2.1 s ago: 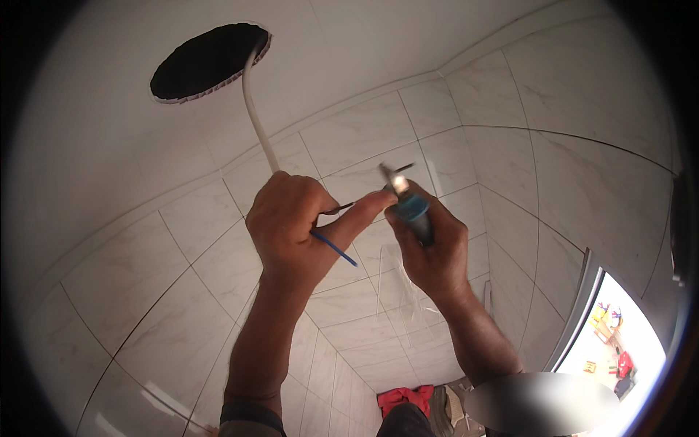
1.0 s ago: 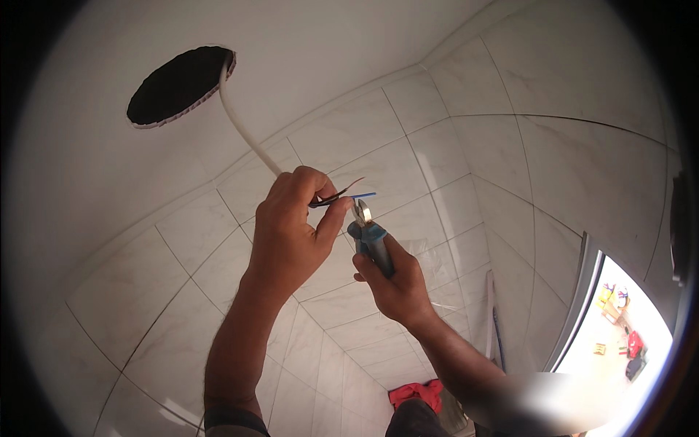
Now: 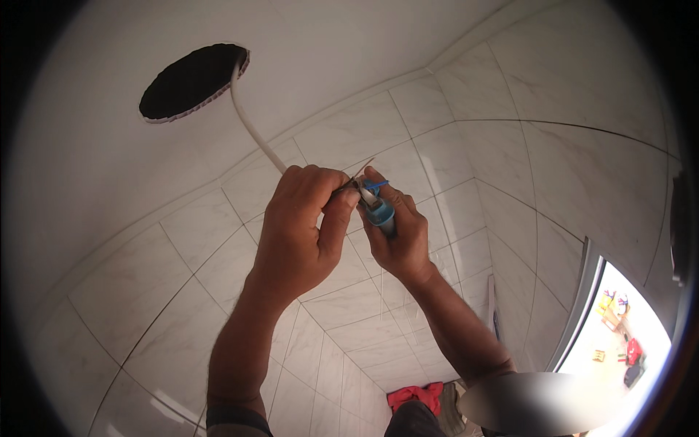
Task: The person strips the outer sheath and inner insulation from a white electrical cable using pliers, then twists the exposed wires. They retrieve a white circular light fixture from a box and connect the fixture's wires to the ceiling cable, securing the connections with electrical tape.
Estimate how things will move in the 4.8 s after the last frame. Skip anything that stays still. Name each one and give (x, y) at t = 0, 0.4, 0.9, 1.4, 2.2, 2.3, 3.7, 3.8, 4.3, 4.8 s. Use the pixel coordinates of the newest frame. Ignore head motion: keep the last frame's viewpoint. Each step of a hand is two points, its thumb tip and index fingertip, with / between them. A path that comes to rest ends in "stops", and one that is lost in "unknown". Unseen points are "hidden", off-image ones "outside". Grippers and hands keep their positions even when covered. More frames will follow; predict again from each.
blue-handled cutting pliers: (377, 209) (382, 207) (386, 207) (406, 206) (381, 407) (381, 416) outside stops
white electrical cable: (258, 138) (259, 139) (248, 145) (254, 139) (240, 178) (240, 178) hidden hidden hidden hidden
left hand: (355, 193)/(346, 192) (360, 201)/(348, 191) (365, 199)/(333, 204) (376, 197)/(325, 207) (252, 281)/(212, 244) (248, 294)/(214, 262) outside outside outside outside
right hand: (362, 214)/(369, 169) (364, 223)/(369, 186) (372, 223)/(379, 192) (381, 219)/(389, 195) (380, 410)/(378, 406) (379, 418)/(377, 415) outside stops

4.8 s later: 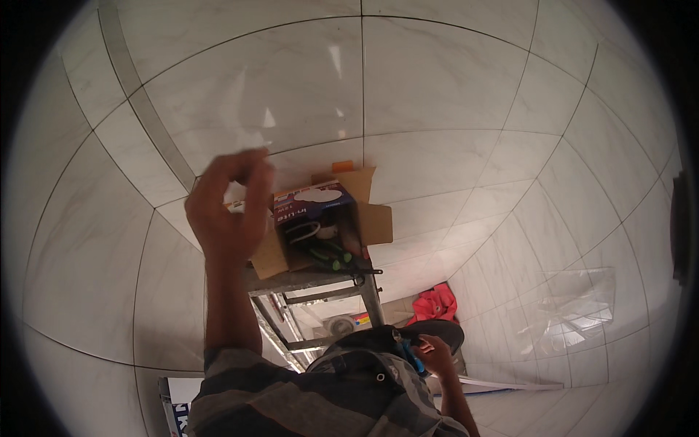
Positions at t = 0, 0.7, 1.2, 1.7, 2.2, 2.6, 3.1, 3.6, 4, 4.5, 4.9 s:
blue-handled cutting pliers: (407, 350) (418, 345) (388, 281) (388, 286) (390, 286) (392, 285) (395, 286) (424, 296) (414, 297) (334, 246) (322, 230)
left hand: (276, 171)/(268, 158) (359, 335)/(352, 327) (360, 346)/(348, 350) (356, 343)/(344, 351) (359, 339)/(346, 347) (359, 333)/(345, 343) (359, 327)/(347, 334) (360, 325)/(349, 330) stops
right hand: (411, 350)/(419, 336) (417, 351)/(417, 343) (383, 300)/(384, 289) (382, 302)/(383, 298) (382, 302)/(384, 299) (384, 298)/(385, 291) (388, 293)/(389, 291) (432, 303)/(427, 292) (427, 307)/(430, 296) (354, 259)/(359, 246) (337, 241)/(343, 230)

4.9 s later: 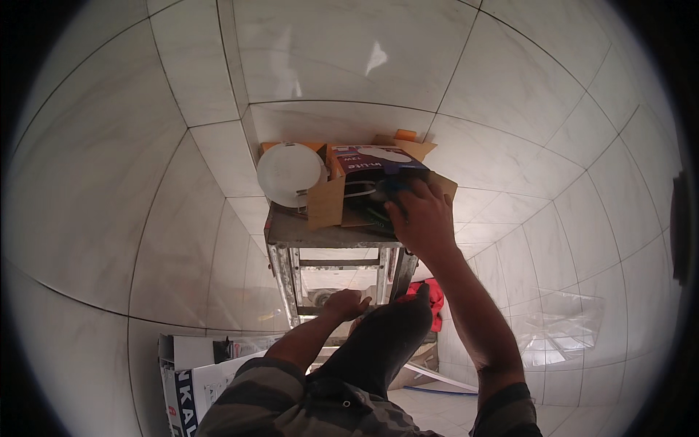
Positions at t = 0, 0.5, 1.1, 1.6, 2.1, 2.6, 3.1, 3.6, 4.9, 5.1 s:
blue-handled cutting pliers: (391, 190) (395, 191) (400, 192) (402, 203) stops
green and black wire stripper: (374, 216) (374, 216) (374, 216) (370, 217) (370, 217) (389, 204) (392, 209) (391, 202) (389, 344) (389, 348)
left hand: (370, 299)/(356, 302) (355, 309)/(351, 309) (290, 231)/(284, 223) (292, 217)/(288, 213) (295, 219)/(290, 214) (295, 220)/(289, 215) (295, 222)/(290, 216) (301, 216)/(296, 214) (302, 231)/(297, 226) (358, 385)/(383, 361)
right hand: (392, 207)/(399, 197) (391, 207)/(400, 194) (391, 240)/(395, 215) (381, 234)/(382, 214) (371, 232)/(379, 215) (388, 215)/(395, 197) (409, 205)/(415, 199) (435, 201)/(429, 196) (418, 343)/(413, 347) (414, 344)/(411, 347)

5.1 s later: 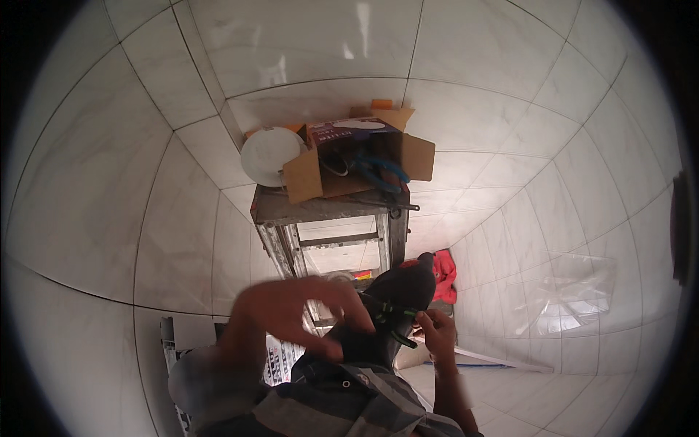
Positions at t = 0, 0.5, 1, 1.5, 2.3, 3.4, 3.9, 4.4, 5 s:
green and black wire stripper: (391, 319) (395, 313) (406, 317) (392, 312) (391, 313) (382, 324) (382, 324) (375, 310) (408, 332)
white round light fixture: (273, 156) (273, 156) (273, 156) (273, 156) (273, 156) (273, 156) (263, 152) (247, 124) (428, 250)
short piece of white cable sheath: hidden hidden hidden (390, 392) hidden (338, 182) (338, 182) (338, 182) hidden
left hand: (342, 351)/(368, 326) (370, 394)/(389, 383) (371, 386)/(382, 370) (364, 386)/(364, 384) (359, 188)/(349, 181) (250, 118)/(240, 119) (254, 139)/(244, 141) (217, 124)/(210, 120) (386, 227)/(391, 203)
right hand: (417, 314)/(415, 317) (410, 322)/(424, 306) (396, 341)/(415, 309) (397, 338)/(415, 308) (401, 332)/(418, 305) (361, 388)/(350, 367) (372, 344)/(368, 325) (388, 311)/(391, 296) (485, 271)/(492, 242)

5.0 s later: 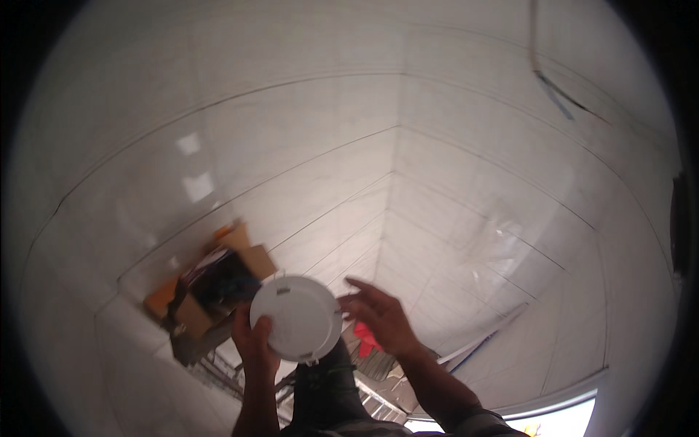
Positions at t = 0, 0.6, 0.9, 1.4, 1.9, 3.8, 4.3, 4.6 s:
white round light fixture: (296, 318) (341, 323) (360, 319) (367, 323) (327, 222) (375, 299) (385, 289) (390, 301)
left hand: (261, 320)/(259, 302) (313, 319)/(311, 312) (337, 330)/(334, 326) (355, 336)/(340, 304) (316, 256)/(281, 236) (364, 311)/(357, 283) (380, 299)/(369, 276) (388, 309)/(382, 285)
right hand: (348, 304)/(346, 281) (388, 314)/(388, 312) (399, 306)/(398, 302) (388, 313)/(387, 306) (321, 368)/(320, 361) (434, 314)/(434, 300) (426, 300)/(427, 291) (445, 292)/(442, 271)

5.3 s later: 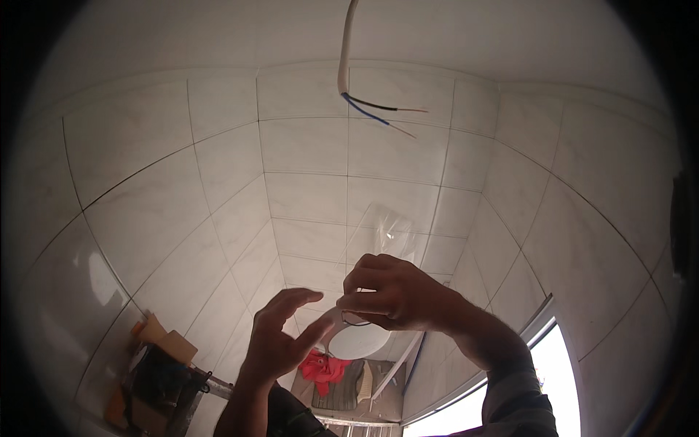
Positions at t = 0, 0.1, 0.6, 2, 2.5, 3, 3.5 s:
white electrical cable: (344, 60) (344, 60) (344, 60) (356, 56) (359, 53) (345, 43) (341, 45)
white round light fixture: (356, 332) (345, 313) (359, 271) (344, 203) (372, 198) (377, 197) (361, 196)
left hand: (330, 327)/(320, 300) (344, 309)/(334, 285) (343, 239)/(343, 232) (385, 132)/(391, 122) (391, 129)/(395, 121) (394, 117)/(404, 108) (379, 127)/(393, 122)
right hand: (351, 317)/(348, 306) (353, 306)/(349, 293) (378, 232)/(378, 220) (426, 127)/(417, 128) (427, 123)/(420, 127) (430, 130)/(432, 125) (413, 120)/(408, 122)

